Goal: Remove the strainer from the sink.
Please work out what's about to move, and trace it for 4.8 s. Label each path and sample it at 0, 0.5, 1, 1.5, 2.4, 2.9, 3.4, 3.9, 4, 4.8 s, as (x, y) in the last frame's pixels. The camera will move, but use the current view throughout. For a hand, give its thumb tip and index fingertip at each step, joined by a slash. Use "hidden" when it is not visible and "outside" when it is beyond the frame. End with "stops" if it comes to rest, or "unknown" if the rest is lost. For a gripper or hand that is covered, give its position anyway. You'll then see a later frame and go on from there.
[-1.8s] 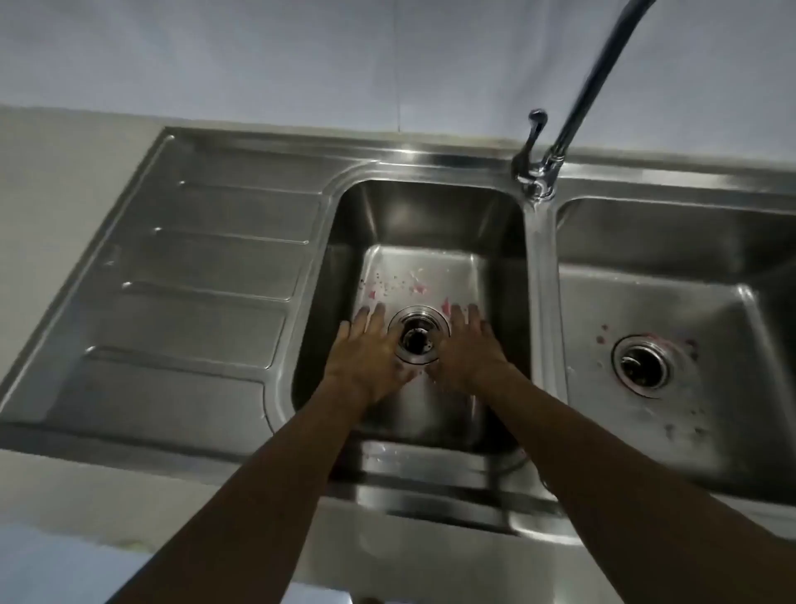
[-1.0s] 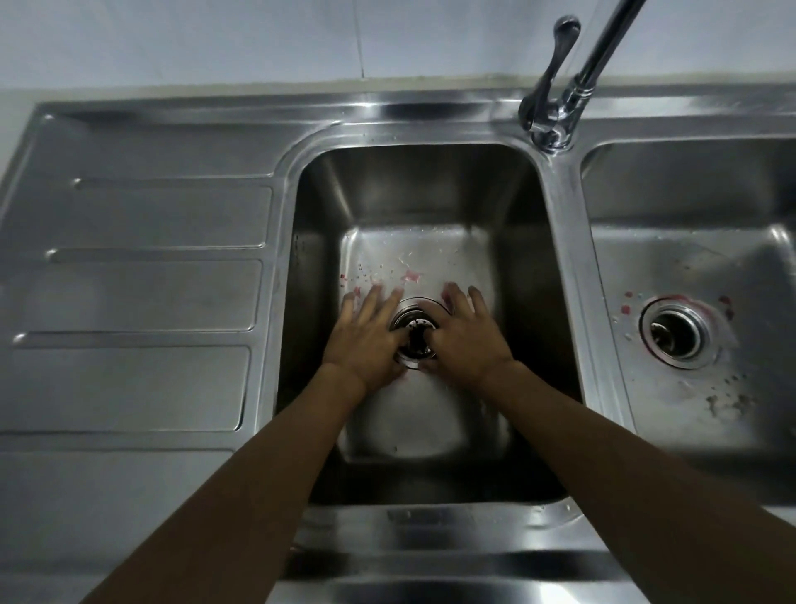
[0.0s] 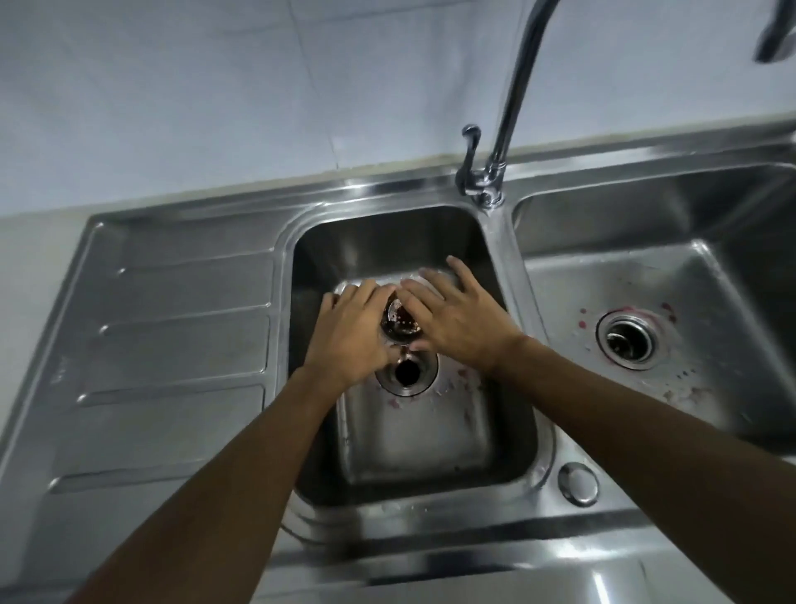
perforated metal sink strainer: (400, 319) (605, 301) (615, 363) (603, 361) stops
perforated metal sink strainer: (628, 340) (628, 340) (628, 340) (628, 340) (645, 338) (673, 356) (677, 367) (669, 365) stops
left hand: (418, 348)/(396, 286) (627, 336)/(632, 256) (649, 387)/(632, 329) (643, 381)/(610, 310) (663, 352)/(645, 323) (680, 370)/(677, 322) (691, 391)/(677, 330) outside outside outside
right hand: (413, 344)/(403, 285) (630, 336)/(640, 262) (647, 375)/(640, 326) (647, 373)/(630, 317) (661, 348)/(642, 331) (692, 376)/(681, 325) (702, 390)/(686, 330) outside outside outside

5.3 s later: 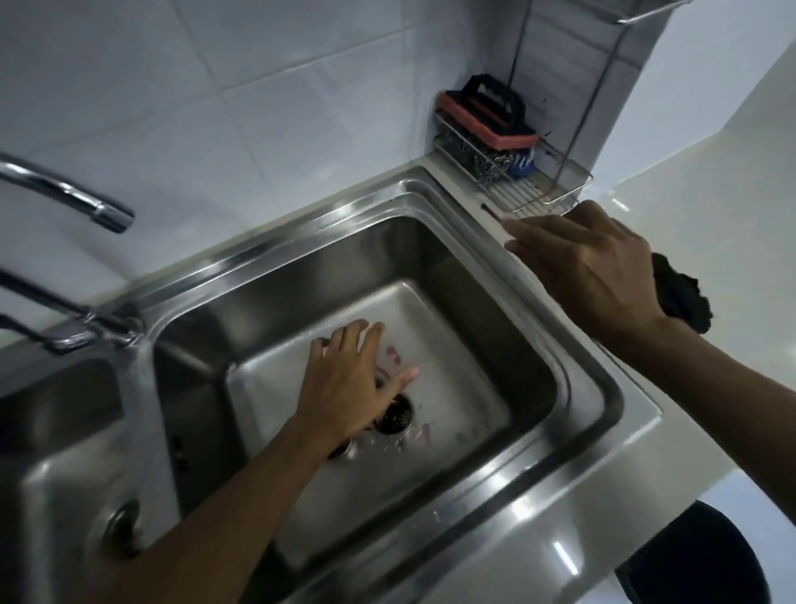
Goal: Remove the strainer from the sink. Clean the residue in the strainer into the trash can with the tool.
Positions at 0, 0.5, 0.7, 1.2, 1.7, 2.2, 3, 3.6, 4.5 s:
perforated metal sink strainer: (338, 446) (332, 438) (333, 439) (355, 396) (795, 455) (782, 556) (693, 566) (692, 561) (691, 559)
thin red brush: (499, 218) (343, 405) (344, 415) (402, 391) outside outside (745, 599) outside outside
left hand: (414, 365)/(380, 326) (343, 477)/(321, 403) (341, 463)/(325, 411) (369, 435)/(348, 369) outside outside (707, 596)/(715, 547) (702, 589)/(713, 539) (704, 589)/(712, 535)
right hand: (520, 244)/(515, 213) (338, 412)/(343, 398) (344, 409)/(350, 398) (411, 396)/(405, 383) outside outside outside/(751, 600) outside/(747, 602) outside

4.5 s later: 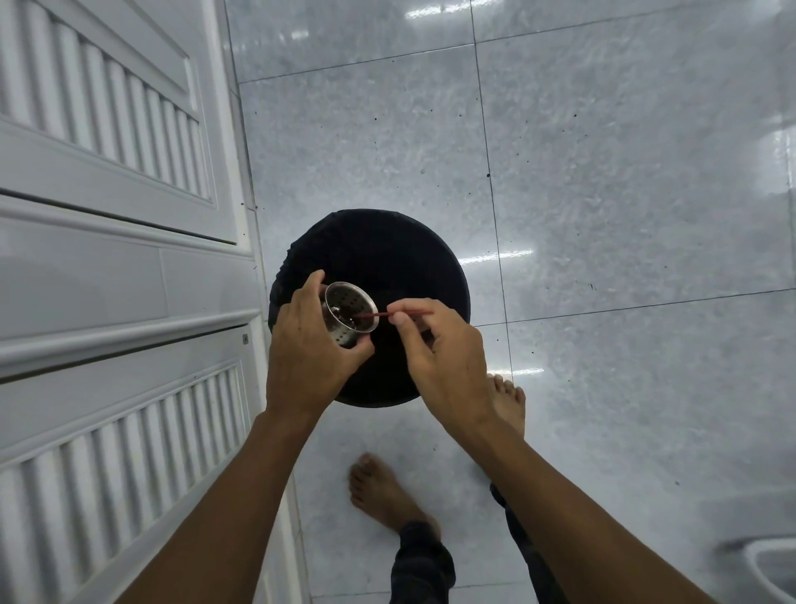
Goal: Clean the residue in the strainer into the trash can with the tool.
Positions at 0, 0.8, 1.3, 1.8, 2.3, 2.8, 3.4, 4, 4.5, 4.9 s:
perforated metal sink strainer: (348, 313) (345, 324) (344, 331) (328, 325) (341, 335) (326, 336) (337, 334) (334, 339) (333, 342) (339, 328)
thin red brush: (391, 314) (375, 328) (370, 344) (385, 319) (373, 339) (400, 320) (376, 348) (397, 335) (383, 341) (398, 326)
left hand: (371, 336)/(320, 274) (369, 347)/(317, 285) (368, 354)/(322, 290) (351, 348)/(304, 282) (360, 358)/(324, 286) (350, 355)/(300, 286) (359, 360)/(309, 292) (356, 363)/(309, 297) (354, 360)/(306, 298) (365, 349)/(312, 288)
right hand: (401, 315)/(394, 305) (388, 332)/(380, 321) (381, 345)/(374, 335) (401, 319)/(395, 311) (387, 336)/(378, 329) (415, 321)/(408, 313) (389, 343)/(381, 336) (409, 339)/(405, 325) (395, 343)/(389, 334) (412, 327)/(405, 317)

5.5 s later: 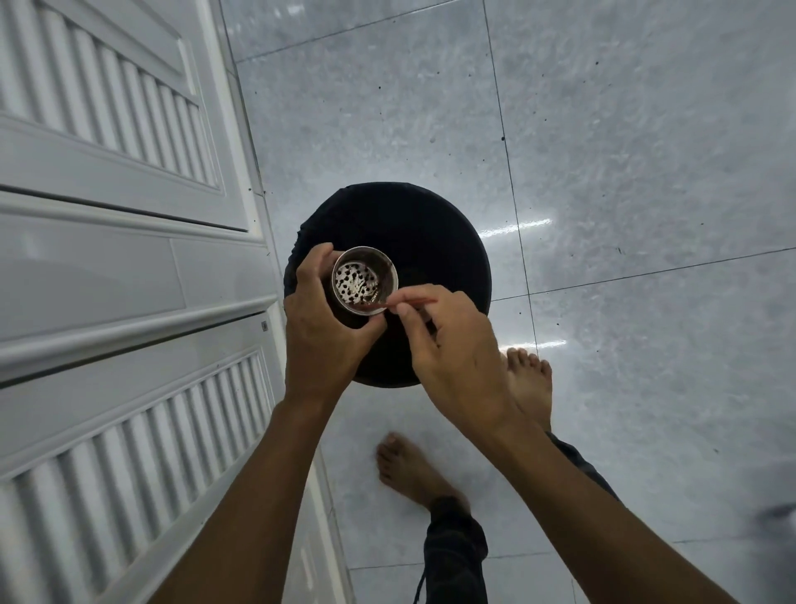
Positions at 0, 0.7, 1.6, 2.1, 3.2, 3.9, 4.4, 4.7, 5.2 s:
perforated metal sink strainer: (363, 280) (358, 311) (346, 319) (272, 243) hidden outside outside outside hidden
thin red brush: (389, 306) (390, 326) (413, 302) (461, 184) hidden hidden hidden hidden hidden
left hand: (391, 308)/(327, 244) (378, 338)/(337, 272) (364, 341)/(318, 280) (342, 277)/(201, 182) unknown
right hand: (405, 303)/(396, 296) (406, 321)/(398, 312) (428, 301)/(423, 292) (494, 181)/(472, 170) unknown

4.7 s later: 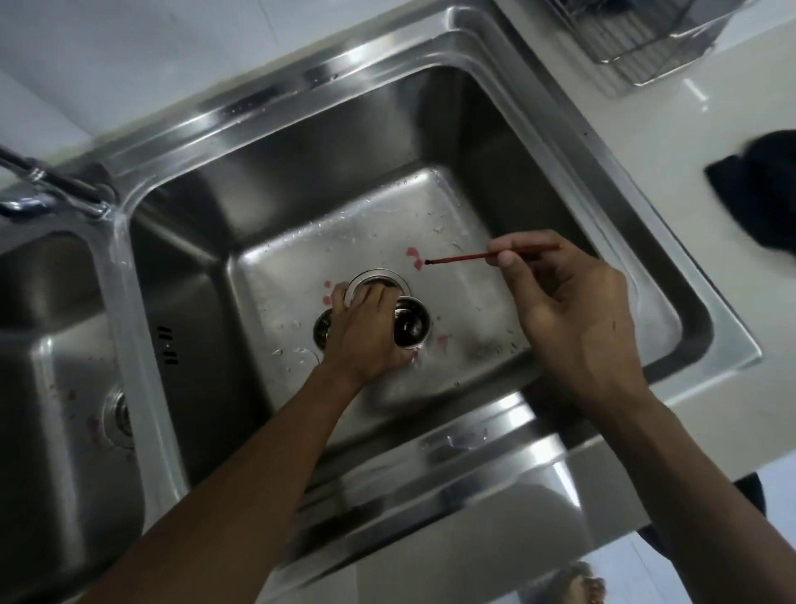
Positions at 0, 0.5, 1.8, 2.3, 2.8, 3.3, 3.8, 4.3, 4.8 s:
perforated metal sink strainer: (408, 323) (784, 298) outside outside outside outside outside outside outside
thin red brush: (488, 254) outside (779, 551) (766, 532) (775, 536) (775, 539) (782, 551) (759, 546) (761, 544)
left hand: (422, 347)/(400, 294) (537, 303)/(523, 214) (721, 525)/(745, 482) (718, 521)/(739, 475) (716, 515)/(734, 475) (720, 516)/(739, 479) (717, 515)/(740, 480) (713, 517)/(732, 482) (699, 512)/(726, 482)
right hand: (507, 252)/(494, 246) outside (791, 568)/(782, 553) (776, 545)/(769, 532) (785, 550)/(778, 537) (783, 552)/(777, 539) (791, 566)/(785, 551) (771, 554)/(763, 543) (772, 556)/(765, 544)

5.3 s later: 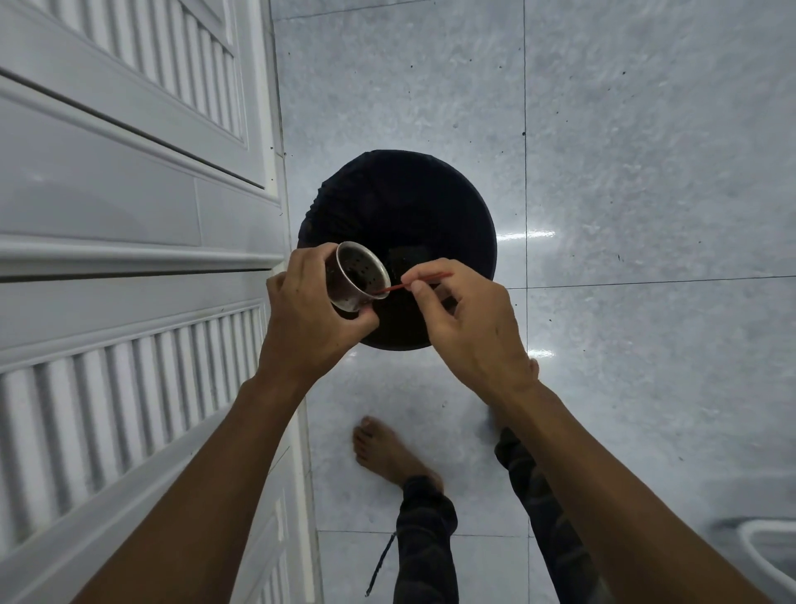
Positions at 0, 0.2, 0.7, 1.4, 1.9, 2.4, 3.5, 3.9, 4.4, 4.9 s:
perforated metal sink strainer: (356, 276) (356, 279) (345, 287) (356, 284) (362, 282) (355, 291) (364, 296) (357, 283) (363, 261) (359, 267)
thin red brush: (402, 285) (401, 279) (399, 291) (419, 277) (404, 284) (419, 274) (413, 283) (436, 261) (397, 285) (405, 278)
left hand: (375, 310)/(339, 253) (377, 311)/(337, 256) (370, 309)/(331, 264) (376, 307)/(341, 262) (383, 308)/(343, 256) (378, 312)/(337, 266) (385, 317)/(347, 273) (377, 314)/(338, 264) (382, 291)/(338, 237) (377, 298)/(335, 244)
right hand: (416, 281)/(409, 272) (416, 278)/(410, 265) (413, 294)/(408, 282) (437, 276)/(429, 268) (418, 286)/(411, 274) (436, 274)/(429, 264) (427, 283)/(421, 274) (457, 262)/(447, 253) (412, 280)/(405, 271) (421, 275)/(414, 265)

